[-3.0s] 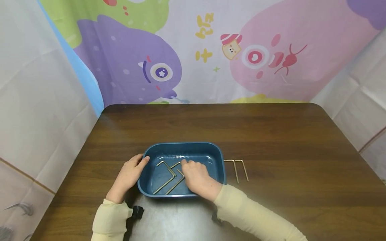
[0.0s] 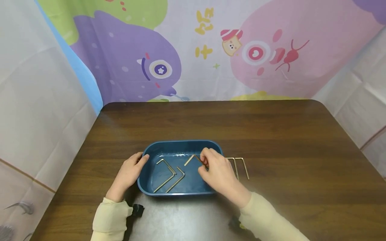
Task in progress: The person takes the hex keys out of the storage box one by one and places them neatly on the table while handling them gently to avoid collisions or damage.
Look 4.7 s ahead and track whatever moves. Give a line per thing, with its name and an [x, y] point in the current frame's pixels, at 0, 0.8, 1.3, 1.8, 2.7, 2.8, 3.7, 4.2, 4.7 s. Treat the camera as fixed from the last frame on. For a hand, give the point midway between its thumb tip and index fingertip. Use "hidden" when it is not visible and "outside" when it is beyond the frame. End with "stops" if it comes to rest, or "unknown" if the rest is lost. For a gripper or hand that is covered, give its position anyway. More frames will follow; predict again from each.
brass-colored L-shaped hex key: [197, 158] [216, 146] [232, 145] [244, 141] [253, 155] [254, 157] [255, 159] stops
right hand: [202, 162] [218, 154] [230, 152] [240, 148] [253, 162] [255, 164] stops

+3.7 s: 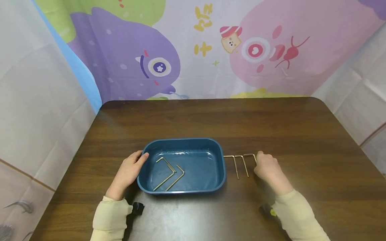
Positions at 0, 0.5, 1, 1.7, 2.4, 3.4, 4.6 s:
right hand: [256, 162] [256, 162] [255, 162] [254, 162] [254, 162] [235, 155] [195, 162]

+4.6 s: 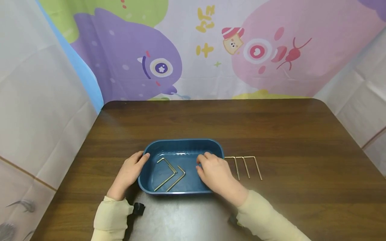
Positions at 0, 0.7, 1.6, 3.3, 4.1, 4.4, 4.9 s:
brass-colored L-shaped hex key: [179, 179] [178, 181] [180, 182] [194, 182] [195, 177] [198, 175] [201, 172]
right hand: [196, 162] [180, 172] [183, 173] [196, 166] [194, 162] stops

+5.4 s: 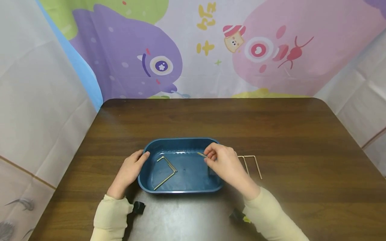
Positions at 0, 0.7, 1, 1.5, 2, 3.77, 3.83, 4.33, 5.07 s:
brass-colored L-shaped hex key: [208, 165] [218, 157] [225, 155] [240, 152] [246, 152] [268, 161] stops
right hand: [203, 156] [216, 148] [224, 145] [235, 141] [241, 142] [260, 152] [260, 152] [265, 153] [264, 153]

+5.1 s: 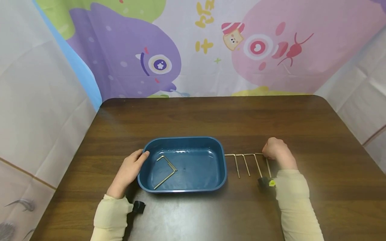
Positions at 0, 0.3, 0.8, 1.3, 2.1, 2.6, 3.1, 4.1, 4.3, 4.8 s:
brass-colored L-shaped hex key: [167, 177] [167, 177] [167, 177] [167, 177] [167, 177] [167, 177] [167, 178] [173, 183] [176, 182] [179, 181]
right hand: [264, 151] [264, 151] [257, 144] [241, 137] [203, 149] [181, 160] [173, 171] [178, 173] [181, 171] [186, 164]

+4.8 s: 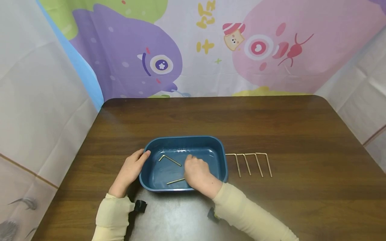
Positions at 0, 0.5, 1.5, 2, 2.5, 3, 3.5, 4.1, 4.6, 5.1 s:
brass-colored L-shaped hex key: [180, 180] [183, 182] [197, 169] [220, 151] [243, 141] [268, 142] [275, 151] [281, 160] stops
right hand: [187, 164] [188, 163] [193, 162] [214, 142] [238, 130] [258, 133] [265, 142] [271, 152] [271, 152] [265, 145]

